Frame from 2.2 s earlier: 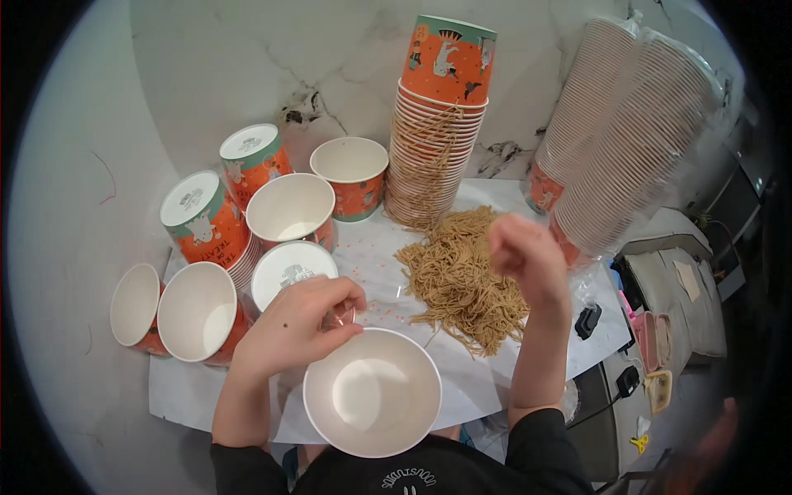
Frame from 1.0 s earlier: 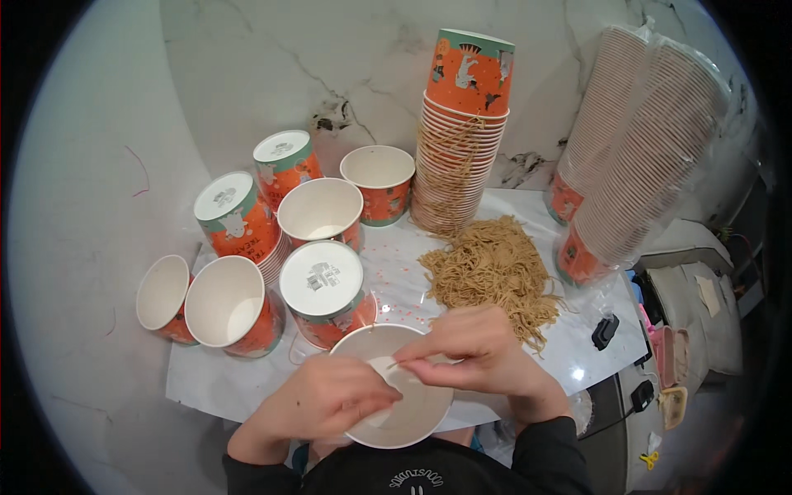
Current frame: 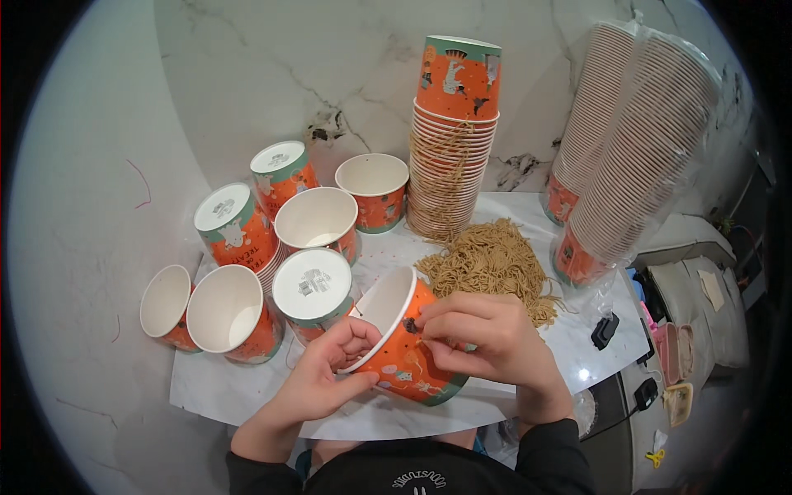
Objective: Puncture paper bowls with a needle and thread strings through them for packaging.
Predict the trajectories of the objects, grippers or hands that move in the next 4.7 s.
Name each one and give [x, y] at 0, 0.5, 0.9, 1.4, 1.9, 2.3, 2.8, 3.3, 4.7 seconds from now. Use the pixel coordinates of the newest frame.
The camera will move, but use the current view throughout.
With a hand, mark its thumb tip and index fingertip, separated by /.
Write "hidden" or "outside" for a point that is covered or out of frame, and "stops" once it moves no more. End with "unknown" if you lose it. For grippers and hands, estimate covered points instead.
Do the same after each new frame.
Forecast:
orange printed paper bowl: [406, 343] [403, 356] [414, 345] [421, 355] [402, 342] [402, 345] [422, 351] [410, 365] [435, 395]
tan twine string: [420, 332] hidden hidden hidden hidden hidden hidden [401, 338] [418, 343]
left hand: [379, 379]/[384, 338] [377, 365]/[377, 316] [390, 363]/[393, 332] [401, 362]/[399, 329] [404, 369]/[391, 350] [405, 369]/[391, 348] [381, 349]/[382, 338] [389, 352]/[379, 344] [407, 340]/[409, 339]
right hand: [434, 347]/[433, 336] [409, 359]/[409, 349] [418, 350]/[416, 342] [420, 345]/[416, 335] [420, 348]/[415, 334] [418, 346]/[412, 334] [407, 354]/[398, 343] [425, 349]/[415, 338] [428, 349]/[416, 337]

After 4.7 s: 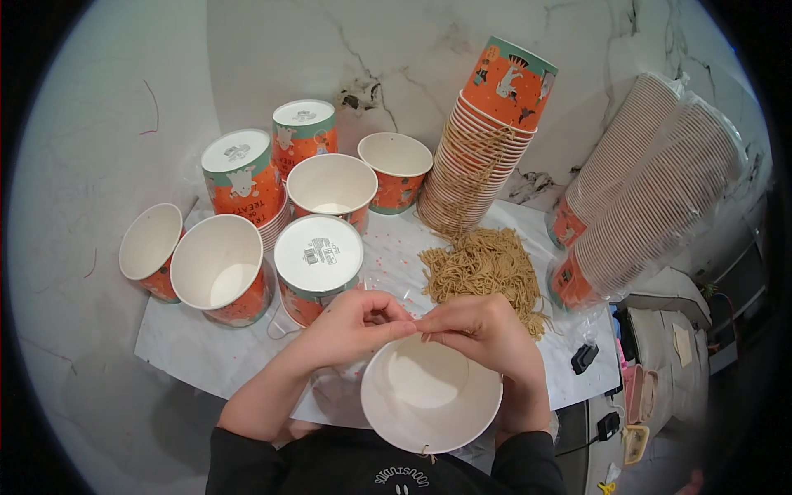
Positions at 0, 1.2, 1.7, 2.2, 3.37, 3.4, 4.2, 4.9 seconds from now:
orange printed paper bowl: [432, 390] [419, 370] [419, 368] stops
tan twine string: [423, 334] [396, 311] [411, 299] [358, 343] [365, 348] [364, 348] [389, 303] [393, 355]
left hand: [413, 329]/[412, 328] [376, 308]/[374, 306] [406, 296]/[399, 289] [401, 301]/[391, 298] [392, 302]/[400, 294] [393, 303]/[400, 297] [366, 313]/[369, 298] [402, 300]/[400, 293]
right hand: [433, 342]/[423, 327] [415, 309]/[411, 300] [417, 300]/[414, 288] [415, 303]/[417, 283] [417, 310]/[422, 295] [417, 310]/[423, 295] [424, 297]/[428, 282] [418, 305]/[424, 288]

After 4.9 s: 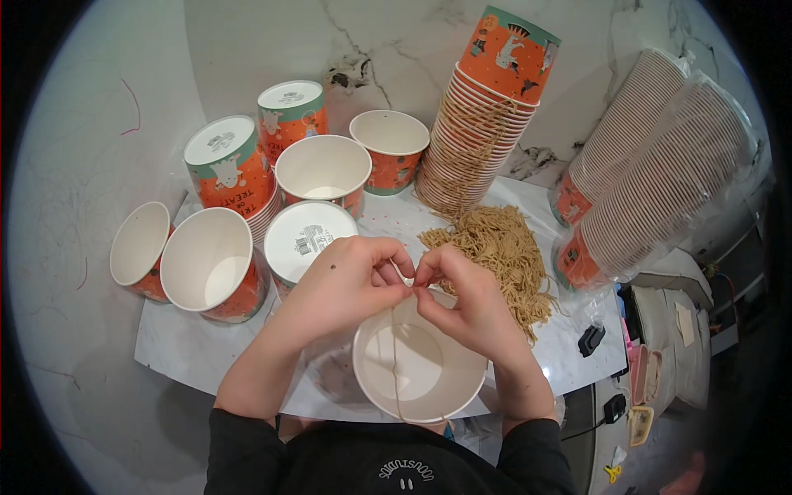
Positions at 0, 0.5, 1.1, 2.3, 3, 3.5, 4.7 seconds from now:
orange printed paper bowl: [420, 356] [421, 357] [419, 355] [423, 351] [422, 348] [423, 341] [419, 336]
tan twine string: [395, 349] [393, 349] [403, 352] [420, 342] [423, 338] [420, 329] [412, 329]
left hand: [402, 290]/[400, 282] [404, 301]/[404, 293] [403, 281]/[405, 279] [415, 263]/[415, 258] [423, 257]/[422, 250] [423, 252]/[420, 245] [414, 256]/[413, 265]
right hand: [420, 294]/[426, 276] [421, 298]/[431, 281] [404, 307]/[418, 284] [424, 271]/[430, 262] [431, 260]/[433, 254] [429, 263]/[432, 253] [424, 262]/[422, 259]

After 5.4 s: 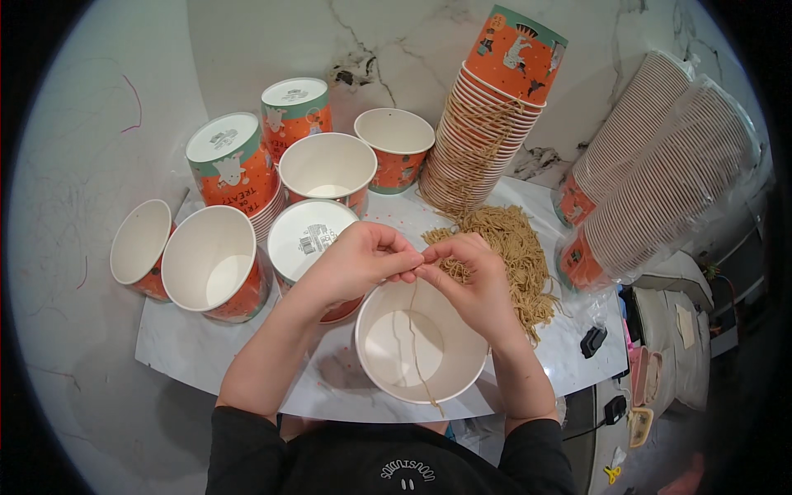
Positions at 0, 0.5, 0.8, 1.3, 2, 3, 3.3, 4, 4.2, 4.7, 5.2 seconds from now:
orange printed paper bowl: [421, 337] [424, 337] [420, 337] [418, 338] [417, 333] [354, 395] [349, 405] [367, 416] [355, 447] [410, 226] [271, 222]
tan twine string: [412, 330] [405, 328] [399, 329] [403, 329] [404, 324] [365, 358] [357, 358] [397, 408] [401, 441] [403, 373] [248, 315]
left hand: [419, 257]/[415, 265] [411, 269]/[404, 272] [401, 268]/[393, 269] [407, 256]/[398, 242] [398, 242]/[382, 221] [415, 267]/[401, 248] [405, 278]/[394, 252] [457, 311]/[446, 294] [474, 341]/[460, 326] [300, 404]/[279, 355] [272, 302]/[263, 288]
right hand: [421, 272]/[429, 260] [436, 273]/[441, 263] [435, 279]/[440, 269] [425, 271]/[424, 256] [409, 258]/[409, 253] [395, 329]/[392, 330] [398, 349]/[397, 349] [396, 350]/[383, 321] [458, 367]/[424, 353] [536, 236]/[542, 213] [336, 227]/[317, 213]

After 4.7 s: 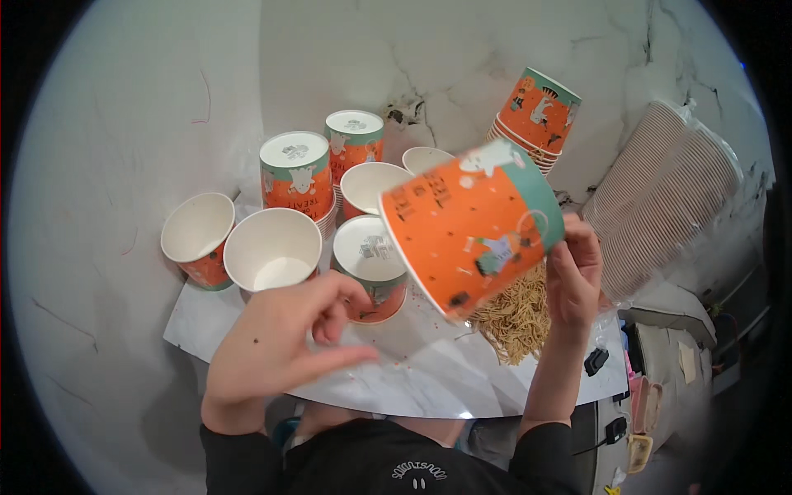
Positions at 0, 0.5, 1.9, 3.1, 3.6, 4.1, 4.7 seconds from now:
orange printed paper bowl: [471, 229] [381, 214] [392, 289] [381, 238] [388, 206] stops
tan twine string: [468, 324] [348, 281] [346, 339] [362, 262] [357, 254] hidden hidden
short stack of orange paper bowls: [370, 269] [370, 269] [376, 331] [384, 252] [395, 229] stops
orange printed paper bowl: [371, 189] [371, 189] [371, 189] [401, 169] [417, 297] [400, 287] [393, 289]
tan twine string: hidden hidden hidden hidden hidden [482, 264] [439, 344]
left hand: [371, 364]/[358, 322] [323, 298]/[318, 284] [324, 352]/[322, 334] [367, 238]/[390, 220] [390, 344]/[409, 337] [393, 342]/[404, 332] [432, 390]/[426, 313]
right hand: [551, 247]/[555, 230] [403, 233]/[393, 219] [390, 333]/[382, 317] [389, 225]/[400, 196] [475, 285]/[476, 281] [490, 261]/[491, 260] [455, 361]/[453, 339]

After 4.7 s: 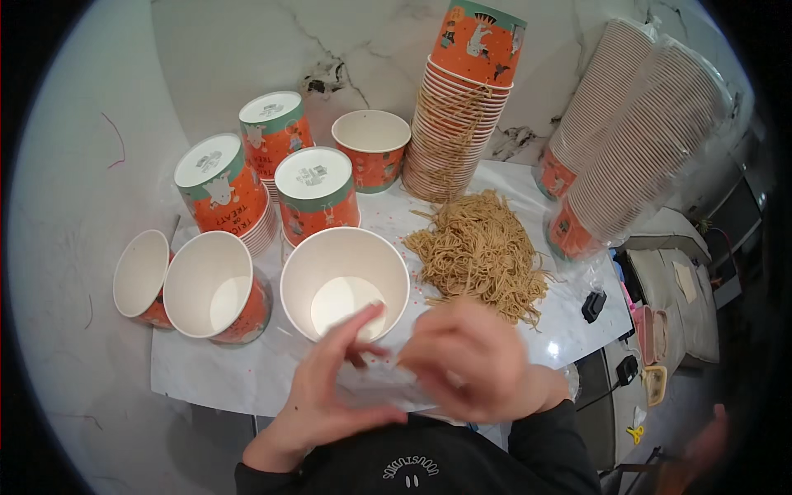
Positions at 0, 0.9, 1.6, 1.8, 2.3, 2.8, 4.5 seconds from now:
orange printed paper bowl: [344, 286] [344, 286] [344, 286] [344, 286] [344, 286] [344, 286] [336, 337]
tan twine string: [396, 359] [372, 406] [390, 396] [394, 393] [397, 397] [399, 400] [378, 338]
left hand: [407, 401]/[379, 317] [359, 441]/[364, 432] [389, 385]/[391, 384] [366, 395]/[368, 402] [389, 393]/[383, 398] [389, 396]/[387, 405] [362, 343]/[370, 332]
right hand: [421, 372]/[409, 353] [489, 276]/[492, 269] [407, 391]/[398, 372] [422, 395]/[420, 388] [395, 408]/[382, 381] [408, 404]/[402, 394] [392, 354]/[391, 338]

